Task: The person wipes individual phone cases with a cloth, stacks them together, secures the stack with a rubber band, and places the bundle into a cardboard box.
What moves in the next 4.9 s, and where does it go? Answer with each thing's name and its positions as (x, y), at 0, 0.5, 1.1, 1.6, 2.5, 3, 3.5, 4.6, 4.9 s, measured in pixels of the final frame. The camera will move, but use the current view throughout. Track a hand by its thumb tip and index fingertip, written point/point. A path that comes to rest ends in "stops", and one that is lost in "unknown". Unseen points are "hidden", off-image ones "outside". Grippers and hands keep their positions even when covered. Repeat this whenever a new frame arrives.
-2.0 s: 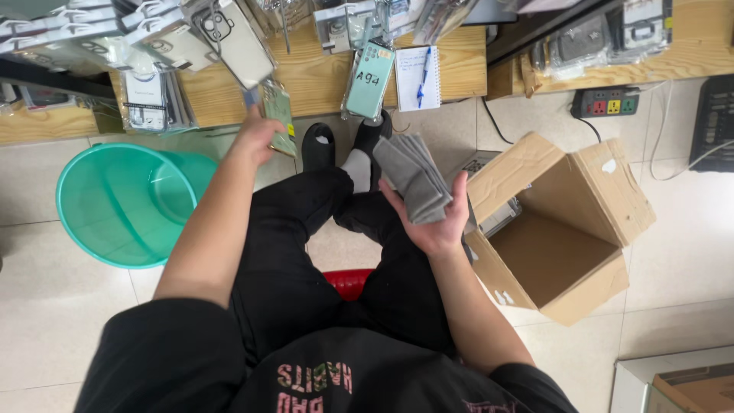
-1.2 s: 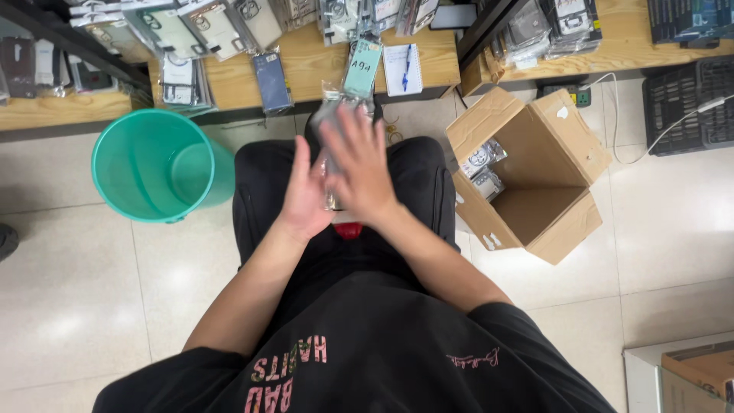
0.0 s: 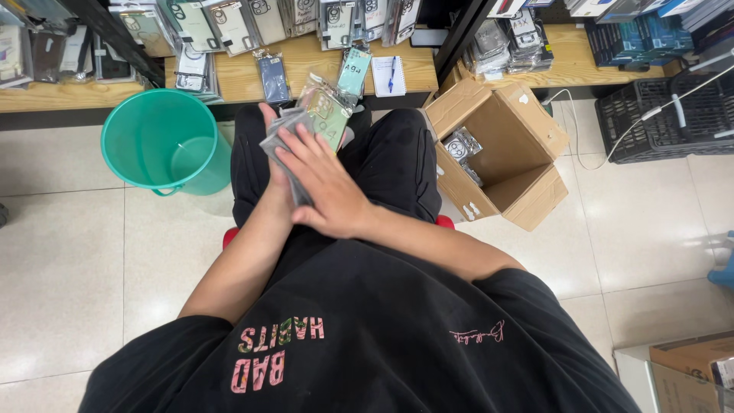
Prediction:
grey cloth: (287, 147) (309, 108) (315, 70) (315, 71) (339, 110) (328, 145) (359, 127) (346, 135) (332, 127)
green phone case in plastic sleeve: (322, 117) (302, 160) (324, 171) (328, 181) (338, 180) (337, 196) (333, 186) (253, 95) (318, 111)
left hand: (274, 118)/(316, 103) (267, 122)/(327, 104) (289, 141)/(323, 101) (305, 144)/(325, 109) (341, 156)/(340, 136) (340, 177)/(348, 154) (348, 157)/(343, 138) (182, 70)/(194, 52) (262, 95)/(280, 92)
right hand: (292, 234)/(277, 154) (309, 160)/(303, 112) (323, 91)/(323, 58) (321, 103)/(323, 56) (352, 78)/(329, 111) (318, 129)/(330, 143) (394, 102)/(349, 113) (391, 128)/(352, 122) (367, 123)/(359, 114)

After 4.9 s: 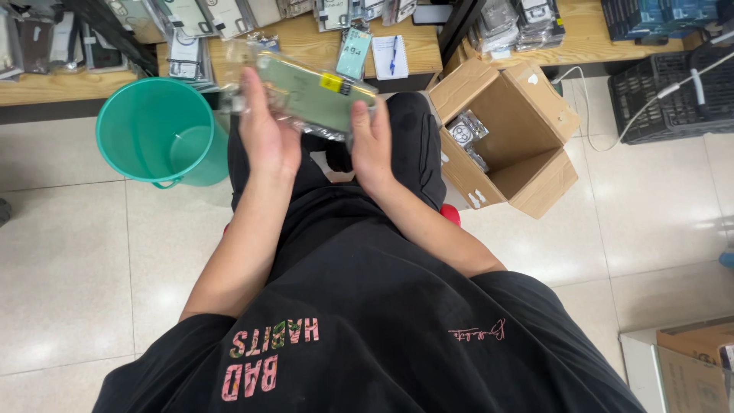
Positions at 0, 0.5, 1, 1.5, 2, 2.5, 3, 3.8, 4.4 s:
grey cloth: (327, 112) (289, 93) (268, 103) (284, 75) (277, 114) (323, 86) (305, 126) (334, 97) (333, 105)
green phone case in plastic sleeve: (312, 95) (302, 64) (259, 66) (314, 147) (310, 138) (329, 165) (304, 104) (316, 154) (306, 153)
left hand: (250, 79)/(270, 75) (252, 99)/(311, 77) (209, 99)/(260, 60) (274, 118)/(324, 90) (251, 108)/(304, 87) (315, 124)/(322, 95) (271, 95)/(339, 99) (328, 112)/(331, 97) (320, 115)/(322, 100)
right hand: (363, 108)/(355, 98) (288, 178)/(281, 100) (276, 187)/(274, 110) (278, 116)/(284, 39) (280, 159)/(282, 107) (348, 54)/(343, 71) (289, 200)/(289, 129) (373, 77)/(329, 75) (340, 109)/(329, 93)

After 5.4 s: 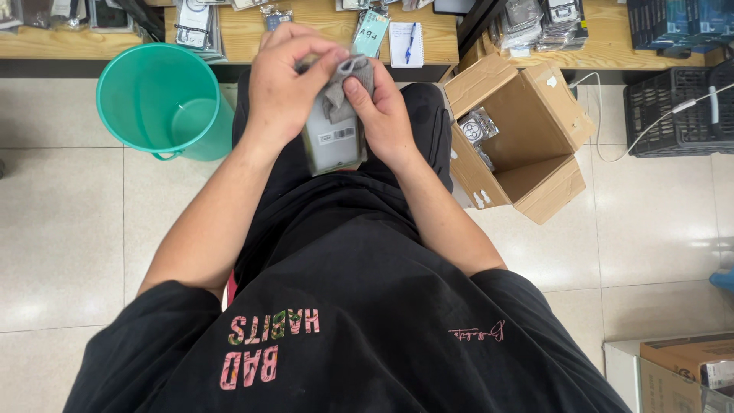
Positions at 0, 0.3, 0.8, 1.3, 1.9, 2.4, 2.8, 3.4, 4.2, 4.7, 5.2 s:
grey cloth: (347, 86) (335, 109) (369, 101) (369, 108) (386, 81) (317, 149) (350, 88) (336, 70) (294, 91) (294, 103) (303, 64)
green phone case in plastic sleeve: (333, 124) (303, 95) (293, 76) (306, 82) (345, 120) (319, 49) (342, 106) (326, 88) (316, 62) (326, 74) (305, 81)
left hand: (345, 58)/(347, 58) outside/(269, 31) outside/(221, 19) (215, 40)/(227, 43) (347, 130)/(348, 129) (295, 77)/(330, 66) (317, 106)/(342, 86) (293, 85)/(333, 59) (239, 72)/(317, 68) (230, 71)/(312, 53) (218, 76)/(297, 41)
right hand: (351, 87)/(347, 73) (332, 115)/(331, 99) (369, 107)/(372, 96) (387, 96)/(364, 84) (390, 69)/(383, 90) (330, 152)/(329, 84) (363, 78)/(371, 17) (328, 87)/(372, 9) (273, 178)/(261, 101) (274, 195)/(265, 114) (273, 141)/(272, 74)

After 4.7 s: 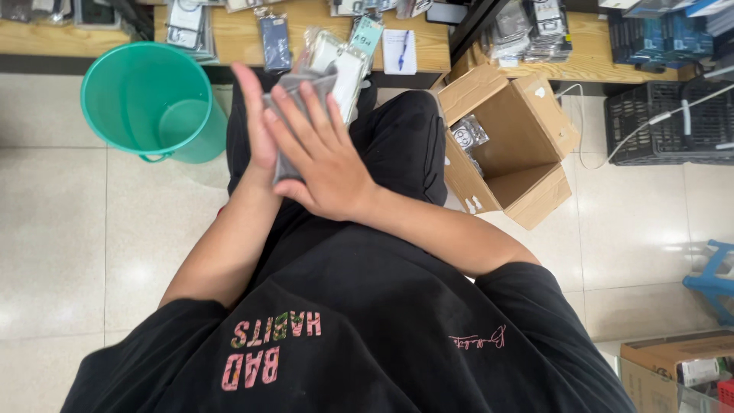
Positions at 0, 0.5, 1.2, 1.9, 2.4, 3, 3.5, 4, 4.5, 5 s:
grey cloth: (298, 109) (309, 72) (315, 84) (373, 81) (354, 111) (386, 109) (379, 123) (390, 125) (411, 96) (390, 114)
green phone case in plastic sleeve: (330, 83) (312, 89) (328, 118) (330, 112) (260, 56) (289, 86) (275, 72) (329, 108) (328, 92) (363, 107)
left hand: (236, 76)/(318, 61) (226, 81)/(306, 50) (259, 80)/(324, 62) (331, 87)/(331, 65) (210, 24)/(194, 7) (243, 72)/(226, 62) (227, 69)/(206, 59) (295, 102)/(294, 81) (308, 122)/(295, 100) (352, 144)/(348, 123)
right hand: (275, 199)/(268, 119) (276, 146)/(278, 81) (284, 146)/(286, 86) (393, 48)/(335, 52) (394, 100)/(360, 99) (417, 93)/(402, 96) (403, 119)/(373, 102) (387, 114)/(389, 121) (451, 95)/(416, 87) (407, 84)/(392, 75)

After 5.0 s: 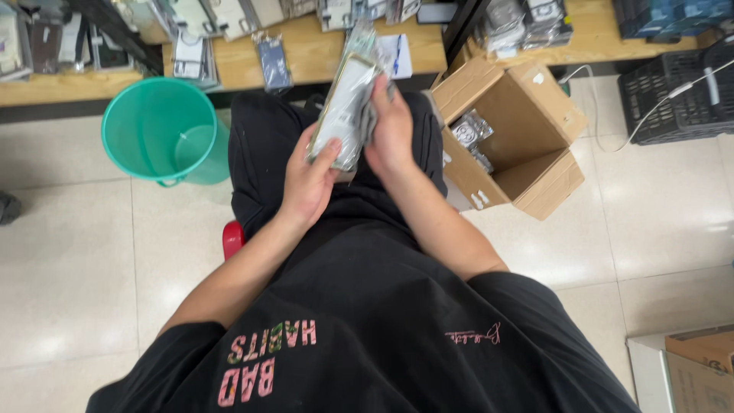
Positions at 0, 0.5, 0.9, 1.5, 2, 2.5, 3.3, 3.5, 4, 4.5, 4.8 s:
grey cloth: (373, 115) (413, 52) (396, 115) (404, 136) (404, 144) (416, 130) (414, 112) (388, 84) (334, 64) (319, 77) (296, 120)
green phone case in plastic sleeve: (347, 111) (339, 144) (281, 75) (347, 41) (354, 44) stops
blue phone case in plastic sleeve: (273, 63) (273, 63) (273, 63) (273, 63) (273, 63) (267, 55) (314, 75) (350, 84) (336, 112) (332, 146) (316, 107)
left hand: (338, 148)/(333, 128) (318, 166)/(318, 144) (262, 96)/(248, 76) (342, 79)/(352, 51) (372, 84)/(368, 55) (287, 73)/(252, 65) (327, 83)/(313, 67) (355, 81)/(353, 78) (320, 80)/(356, 77) (323, 110)/(345, 100) (268, 110)/(315, 86)
right hand: (384, 83)/(372, 75) (449, 36)/(431, 28) (402, 97)/(404, 92) (424, 128)/(413, 128) (422, 135)/(408, 134) (448, 114)/(408, 122) (456, 97)/(414, 95) (409, 82)/(392, 72) (336, 78)/(334, 38) (317, 92)/(311, 61) (295, 172)/(289, 119)

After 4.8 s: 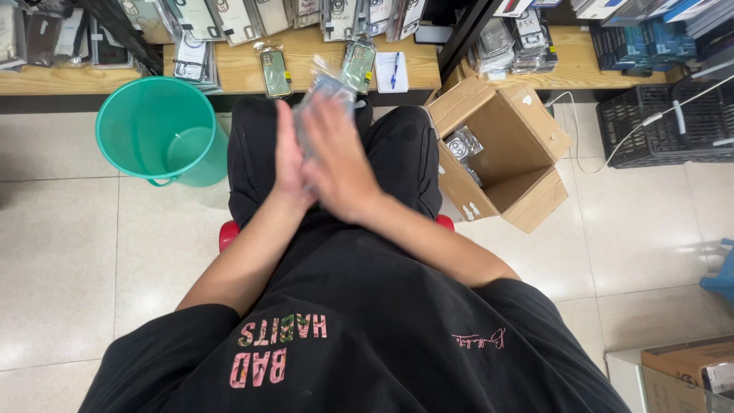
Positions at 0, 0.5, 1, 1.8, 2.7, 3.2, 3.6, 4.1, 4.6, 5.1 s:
grey cloth: (310, 118) (323, 92) (354, 128) (366, 132) (398, 138) (332, 150) (317, 167) (317, 158) (322, 89) (283, 165)
blue phone case in plastic sleeve: (327, 109) (342, 170) (336, 174) (333, 180) (299, 162) (324, 169) (290, 129) (281, 114) (315, 158) (313, 116)
left hand: (281, 108)/(326, 89) (346, 146)/(337, 119) (352, 155)/(346, 123) (342, 166)/(352, 143) (261, 110)/(275, 113) (319, 105)/(314, 121) (251, 69)/(257, 87) (263, 105)/(241, 84) (301, 118)/(345, 105) (260, 115)/(322, 100)
right hand: (304, 168)/(303, 117) (329, 76)/(320, 83) (355, 96)/(351, 109) (361, 102)/(360, 136) (430, 99)/(400, 130) (341, 130)/(332, 123) (307, 160)/(320, 163) (313, 156)/(318, 144) (317, 122)/(334, 59) (270, 209)/(256, 134)

